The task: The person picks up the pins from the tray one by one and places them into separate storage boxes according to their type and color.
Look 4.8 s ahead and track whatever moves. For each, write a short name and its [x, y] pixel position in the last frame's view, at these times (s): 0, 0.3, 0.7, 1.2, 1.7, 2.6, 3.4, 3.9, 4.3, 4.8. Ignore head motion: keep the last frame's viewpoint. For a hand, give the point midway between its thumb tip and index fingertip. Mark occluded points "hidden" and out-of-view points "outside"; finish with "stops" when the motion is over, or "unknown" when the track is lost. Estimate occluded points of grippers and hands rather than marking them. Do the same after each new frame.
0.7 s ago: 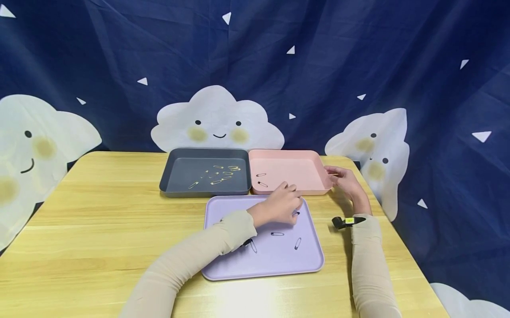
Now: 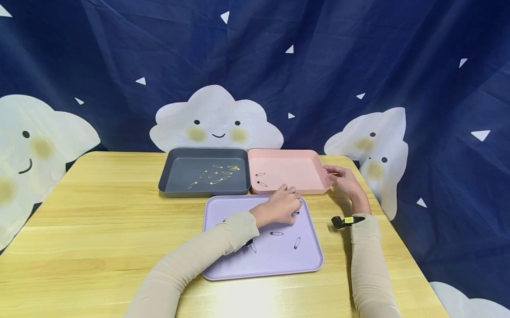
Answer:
black safety pin: [295, 214] [296, 216] [294, 217] [293, 217] [292, 216] [292, 216] [289, 198] [285, 175] [281, 170] [279, 170]
left hand: [292, 217] [291, 218] [289, 219] [287, 219] [287, 218] [286, 218] [282, 199] [279, 177] [275, 171] [273, 170]

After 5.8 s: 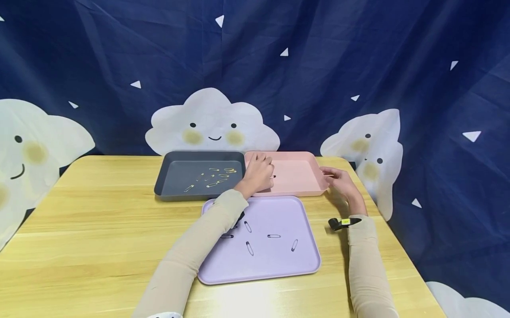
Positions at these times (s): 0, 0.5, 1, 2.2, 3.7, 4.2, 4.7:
left hand: [267, 175] [267, 176] [269, 180] [275, 212] [271, 234] stops

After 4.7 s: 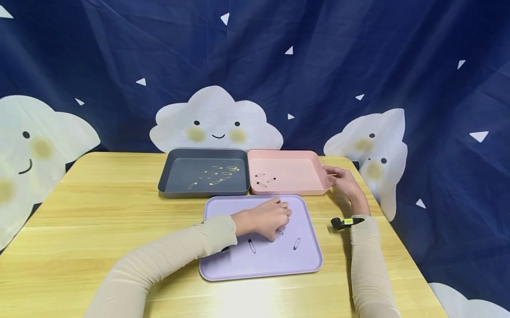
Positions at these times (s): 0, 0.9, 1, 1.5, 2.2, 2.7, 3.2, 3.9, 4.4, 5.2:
black safety pin: [280, 232] [280, 232] [280, 232] [281, 230] [283, 208] [280, 184] [282, 171] [285, 164] [288, 171] [289, 178]
left hand: [273, 233] [274, 233] [274, 233] [273, 232] [276, 207] [274, 185] [276, 171] [279, 166] [283, 173] [285, 178]

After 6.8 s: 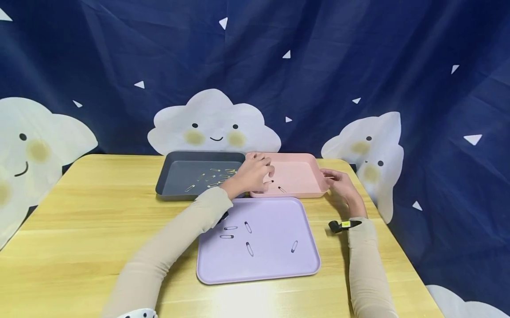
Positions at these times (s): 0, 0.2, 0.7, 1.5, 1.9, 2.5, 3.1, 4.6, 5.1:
black safety pin: [248, 227] [248, 227] [248, 227] [248, 227] [251, 227] [252, 226] [261, 225] [270, 178] [280, 162]
left hand: [268, 181] [262, 185] [255, 202] [245, 227] [245, 226] [245, 228] [254, 228] [265, 177] [274, 161]

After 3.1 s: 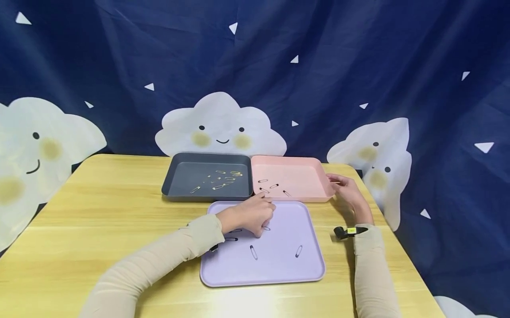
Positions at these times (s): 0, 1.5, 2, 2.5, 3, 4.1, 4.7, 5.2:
black safety pin: [265, 228] [275, 181] [286, 165] [289, 162] [288, 172] [286, 179] [284, 185] [284, 185]
left hand: [258, 231] [271, 180] [280, 164] [282, 163] [282, 170] [281, 178] [281, 175] [276, 173]

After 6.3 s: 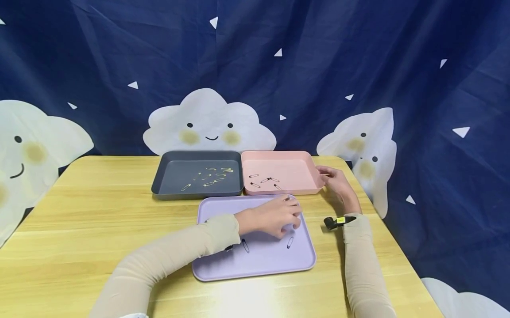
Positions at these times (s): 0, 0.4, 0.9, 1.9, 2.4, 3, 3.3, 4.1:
black safety pin: [290, 242] [290, 242] [288, 243] [288, 239] [288, 239] [288, 239] [288, 238] [286, 221]
left hand: [289, 232] [289, 242] [285, 244] [280, 239] [280, 240] [280, 241] [280, 241] [280, 223]

